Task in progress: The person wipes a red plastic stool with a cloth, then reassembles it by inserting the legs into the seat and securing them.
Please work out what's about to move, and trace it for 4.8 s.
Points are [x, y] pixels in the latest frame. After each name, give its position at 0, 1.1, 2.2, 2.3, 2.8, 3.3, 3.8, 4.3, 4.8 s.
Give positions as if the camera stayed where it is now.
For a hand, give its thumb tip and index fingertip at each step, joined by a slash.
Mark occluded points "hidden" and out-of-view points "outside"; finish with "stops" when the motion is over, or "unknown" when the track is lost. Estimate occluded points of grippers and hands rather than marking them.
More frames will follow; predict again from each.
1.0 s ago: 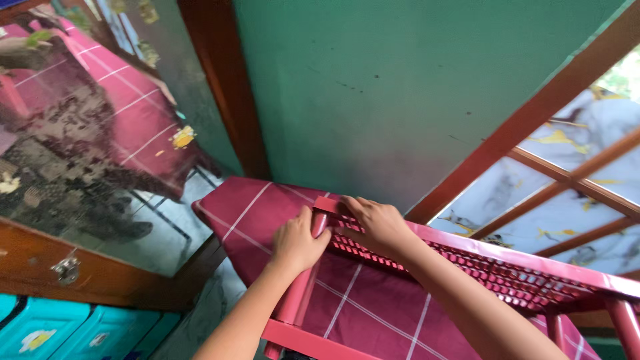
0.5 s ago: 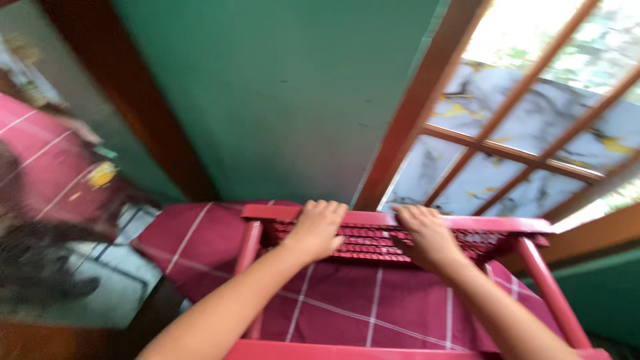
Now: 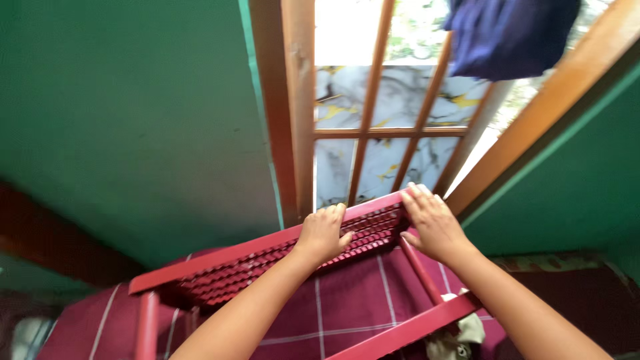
red plastic two-tier stool: [300, 285] [328, 280] [323, 280] [320, 280] [304, 277] [292, 261] [293, 254] [285, 271] [296, 287]
left hand: [352, 235]/[340, 215] [393, 200]/[397, 196] [406, 209]/[407, 195] [394, 213]/[405, 190] [355, 207]/[367, 192] [386, 239]/[409, 226] [389, 281]/[413, 271] [384, 321]/[390, 293] [327, 353]/[313, 301]
right hand: [402, 233]/[404, 190] [427, 238]/[433, 201] [415, 228]/[423, 197] [416, 228]/[423, 196] [420, 221]/[430, 181] [444, 261]/[473, 232] [437, 292]/[472, 275] [395, 328]/[403, 296] [343, 336]/[356, 294]

